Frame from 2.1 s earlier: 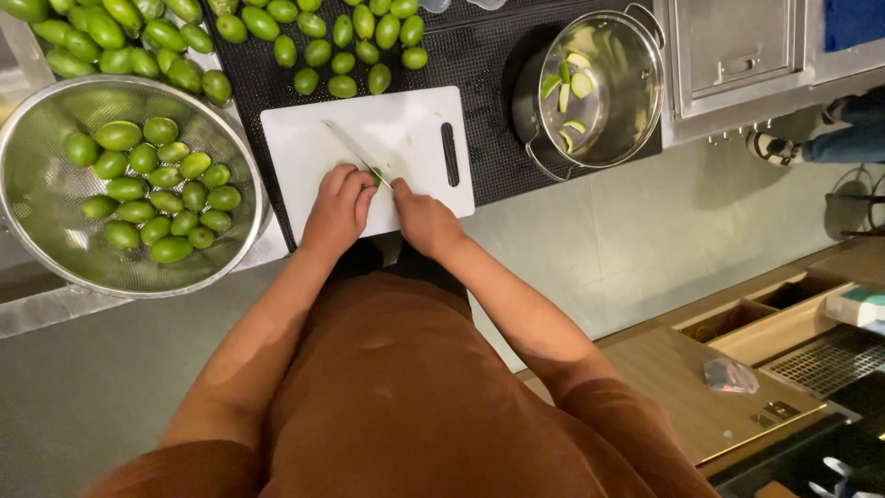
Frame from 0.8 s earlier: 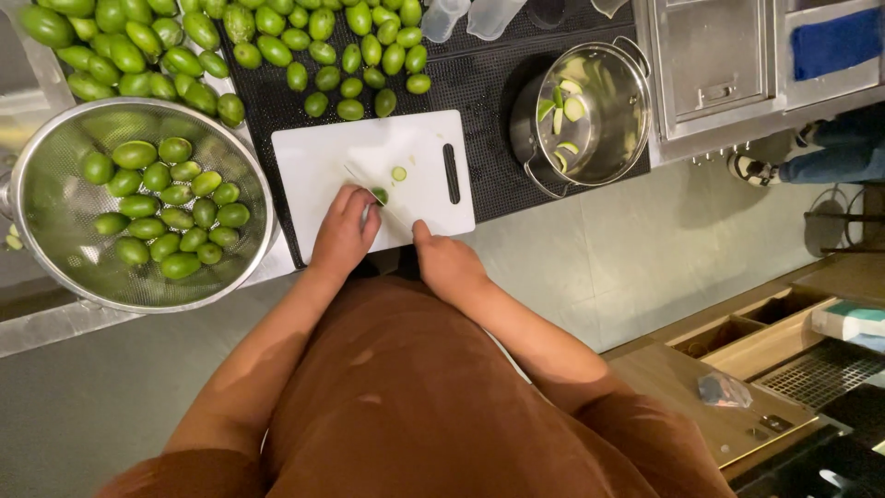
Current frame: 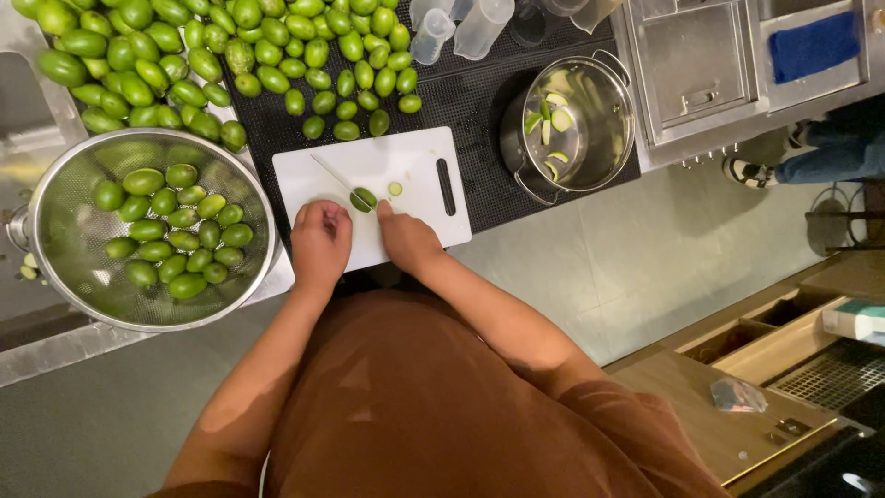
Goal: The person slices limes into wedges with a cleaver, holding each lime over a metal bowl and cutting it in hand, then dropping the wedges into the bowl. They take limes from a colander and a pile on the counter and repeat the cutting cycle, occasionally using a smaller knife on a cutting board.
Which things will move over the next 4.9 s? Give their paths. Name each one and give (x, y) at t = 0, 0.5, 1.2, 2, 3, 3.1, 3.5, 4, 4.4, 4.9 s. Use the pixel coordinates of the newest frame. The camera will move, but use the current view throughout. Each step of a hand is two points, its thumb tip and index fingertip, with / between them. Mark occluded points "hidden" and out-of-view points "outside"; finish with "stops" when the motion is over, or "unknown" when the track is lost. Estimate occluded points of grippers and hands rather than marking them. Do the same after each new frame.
cleaver with wooden handle: (348, 185) (366, 182) (372, 197) (360, 204) (353, 184) (363, 179) (385, 182) (353, 219) (355, 233) (347, 236)
green lime, cut down to a wedge: (362, 199) (355, 209) (356, 207) (353, 201) (353, 209) (355, 211) (354, 206) (385, 203) (386, 213) (390, 214)
left hand: (343, 211)/(339, 212) (354, 214)/(343, 205) (358, 210)/(348, 199) (355, 208)/(349, 204) (359, 214)/(345, 194) (360, 215)/(352, 202) (347, 215)/(347, 197) (386, 223)/(379, 191) (388, 229)/(387, 197) (393, 234)/(389, 206)
right hand: (392, 227)/(391, 220) (394, 226)/(404, 225) (399, 241)/(409, 243) (388, 244)/(397, 244) (380, 220)/(388, 217) (388, 225)/(391, 211) (420, 224)/(416, 245) (400, 267)/(404, 199) (401, 287)/(400, 202) (395, 286)/(405, 205)

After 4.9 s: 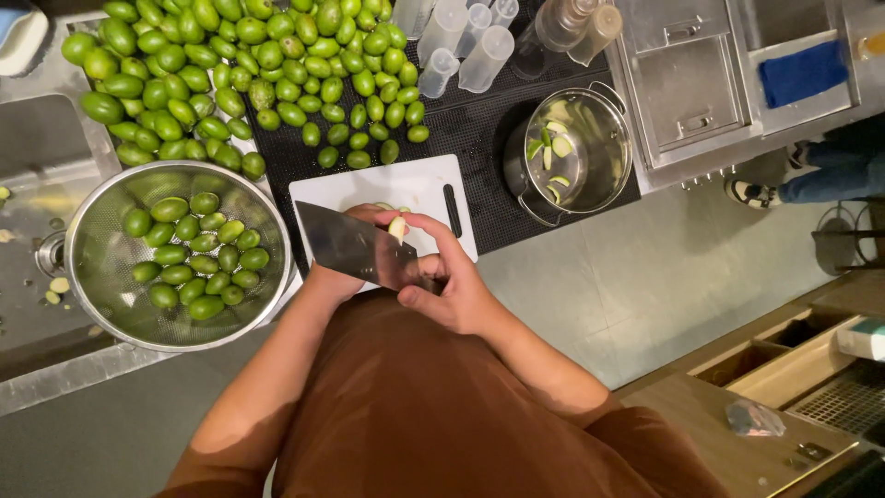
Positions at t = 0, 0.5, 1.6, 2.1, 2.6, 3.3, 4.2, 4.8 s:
cleaver with wooden handle: (357, 248) (353, 224) (375, 244) (386, 244) (398, 247) (402, 248) (386, 277) (385, 277)
green lime, cut down to a wedge: (397, 228) (388, 223) (398, 242) (396, 244) (422, 235) (426, 237) (417, 244) (413, 240)
left hand: (400, 247)/(396, 221) (379, 224)/(383, 213) (396, 256)/(399, 232) (394, 265)/(394, 232) (414, 242)/(416, 223) (414, 241)/(416, 225) (383, 231)/(384, 178) (412, 255)/(416, 218)
right hand: (402, 294)/(412, 219) (399, 286)/(404, 214) (427, 296)/(432, 232) (435, 293)/(424, 242) (439, 297)/(437, 229) (436, 302)/(436, 233) (432, 328)/(435, 244) (427, 330)/(429, 241)

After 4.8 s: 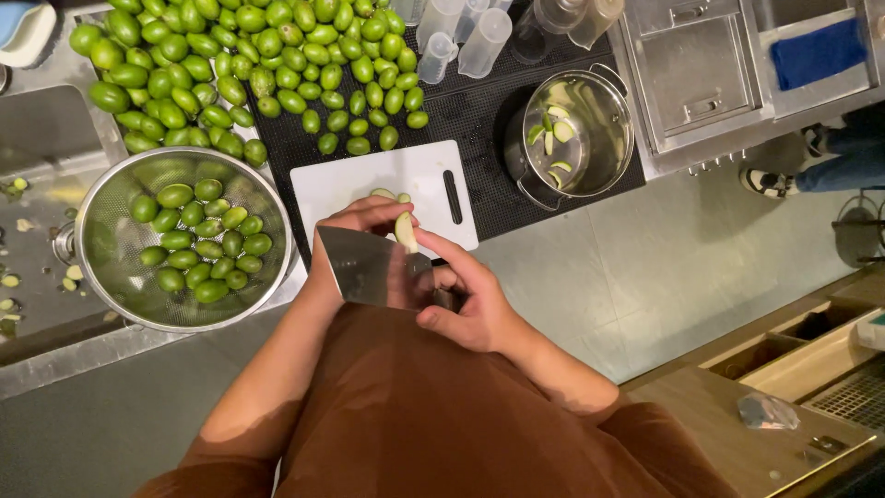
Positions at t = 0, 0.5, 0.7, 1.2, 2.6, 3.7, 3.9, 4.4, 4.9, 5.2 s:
cleaver with wooden handle: (376, 270) (366, 287) (380, 266) (343, 264) hidden (439, 201) (461, 185) (472, 233) (488, 191) (439, 181)
green lime, cut down to a wedge: (405, 232) (396, 247) (403, 245) (355, 252) (337, 264) (415, 237) (406, 215) (478, 171) (561, 130) (561, 130)
left hand: (404, 248)/(407, 210) (391, 267)/(400, 225) (397, 256)/(399, 219) (360, 255)/(363, 227) (345, 260)/(358, 233) (418, 245)/(426, 196) (407, 233)/(416, 187) (488, 177)/(499, 148) (451, 207)/(447, 189) (424, 237)/(419, 222)
right hand: (419, 321)/(420, 233) (417, 339)/(414, 239) (421, 328)/(415, 240) (419, 332)/(411, 249) (421, 330)/(426, 274) (472, 283)/(426, 261) (483, 274)/(440, 253) (475, 241)/(461, 244) (507, 232)/(490, 269) (469, 213)/(463, 263)

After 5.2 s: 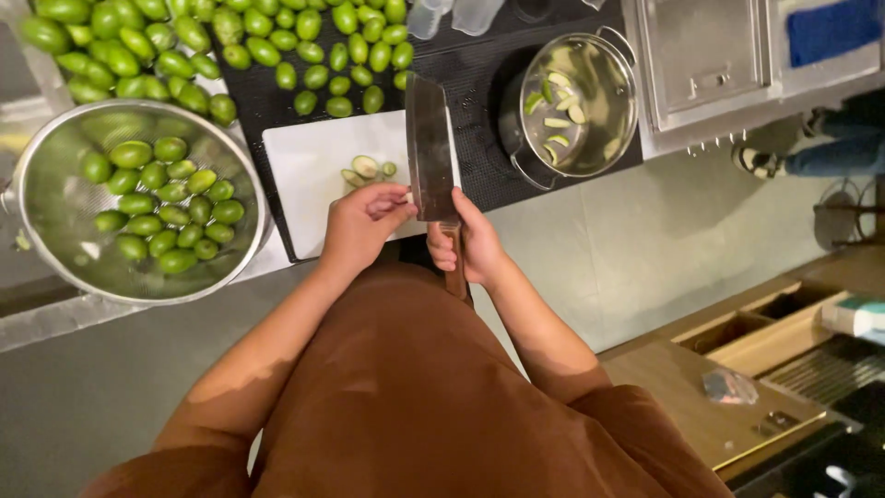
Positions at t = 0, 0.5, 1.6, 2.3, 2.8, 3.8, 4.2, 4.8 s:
cleaver with wooden handle: (430, 149) (448, 134) (450, 161) (389, 224) (381, 243) (375, 212) (385, 195) (398, 185)
lime wedge: (353, 178) (353, 178) (363, 181) (403, 190) (417, 206) (420, 202) (389, 202) (405, 192)
left hand: (410, 209)/(405, 192) outside (370, 164)/(365, 163) (396, 203)/(402, 170) (409, 236)/(416, 189) (407, 226)/(402, 208) (391, 214)/(393, 180) (398, 200)/(398, 179)
right hand: (459, 188)/(449, 241) (472, 167)/(425, 176) (477, 202)/(450, 196) (441, 266)/(440, 190) (433, 285)/(437, 190) (427, 263)/(435, 178) (437, 260)/(425, 182) (448, 252)/(417, 184)

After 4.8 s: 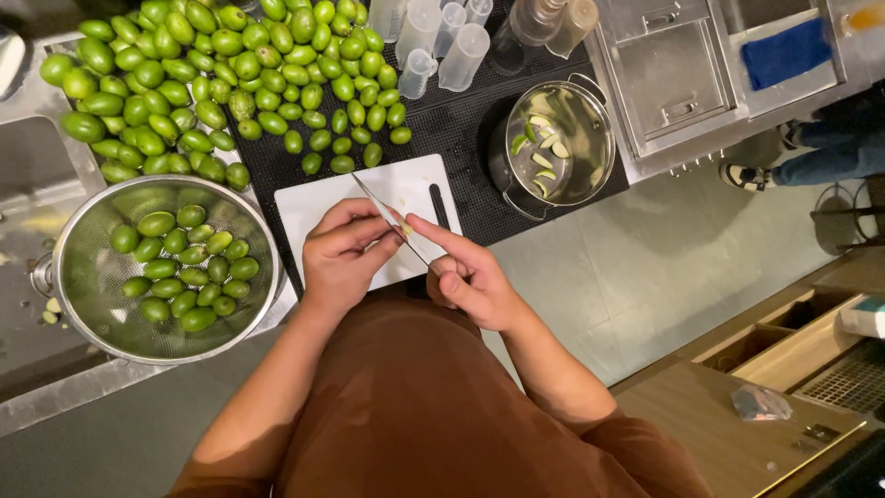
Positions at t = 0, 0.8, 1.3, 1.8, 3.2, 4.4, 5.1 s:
cleaver with wooden handle: (396, 224) (380, 255) (369, 260) (471, 168) (471, 169) (382, 215) (368, 204)
lime wedge: (402, 230) (394, 229) (408, 240) (359, 193) hidden hidden hidden
lime half, cut down to a wedge: (369, 205) (369, 205) (369, 205) (369, 205) (369, 205) (372, 217) (374, 222)
left hand: (397, 238)/(395, 219) (392, 240)/(380, 211) (400, 248)/(395, 233) (346, 203)/(356, 179) outside (372, 221)/(367, 216) (374, 225)/(369, 221)
right hand: (446, 279)/(413, 222) (431, 302)/(409, 231) (427, 305)/(418, 237) (485, 256)/(470, 206) (502, 209)/(491, 263) (407, 253)/(409, 244) (405, 250)/(401, 229)

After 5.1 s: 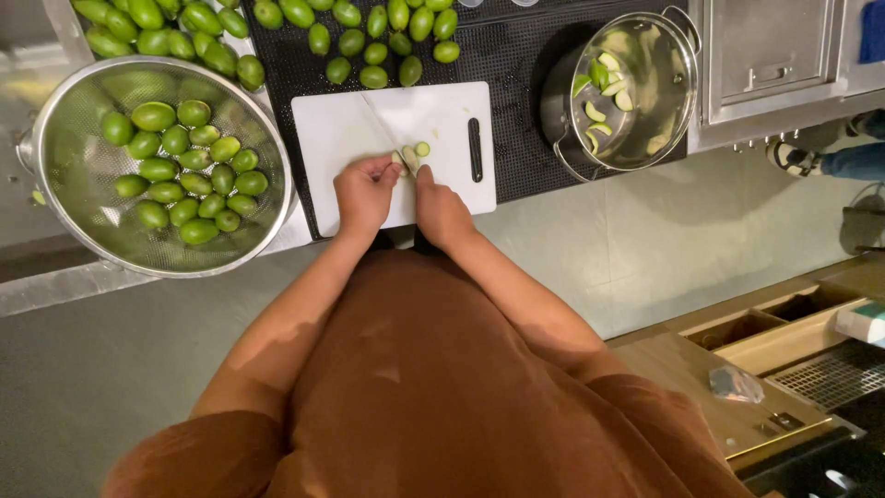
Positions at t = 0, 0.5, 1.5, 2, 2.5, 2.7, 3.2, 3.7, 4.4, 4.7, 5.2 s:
cleaver with wooden handle: (391, 136) (431, 143) (474, 129) (400, 182) (399, 195) (397, 203) (393, 208) (405, 194) (406, 188) (396, 196) (393, 206)
lime half, cut down to a wedge: (398, 160) (396, 167) (408, 144) (439, 170) (443, 176) (443, 179) (452, 193) (448, 199) (438, 173) (442, 173) (437, 183)
left hand: (395, 162)/(390, 155) (394, 172)/(388, 158) (400, 159)/(398, 138) (426, 190)/(432, 145) (425, 181)/(439, 147) (424, 179)/(437, 151) (433, 200)/(444, 169) (431, 198)/(437, 171) (433, 183)/(438, 151) (420, 191)/(422, 160) (426, 195)/(427, 156)
right hand: (424, 195)/(423, 170) (441, 196)/(442, 179) (497, 194)/(473, 182) (449, 241)/(466, 161) (445, 259)/(468, 164) (442, 269)/(461, 166) (438, 270)/(468, 175) (434, 278)/(461, 188) (449, 262)/(469, 167) (441, 266)/(455, 173) (439, 279)/(451, 179)

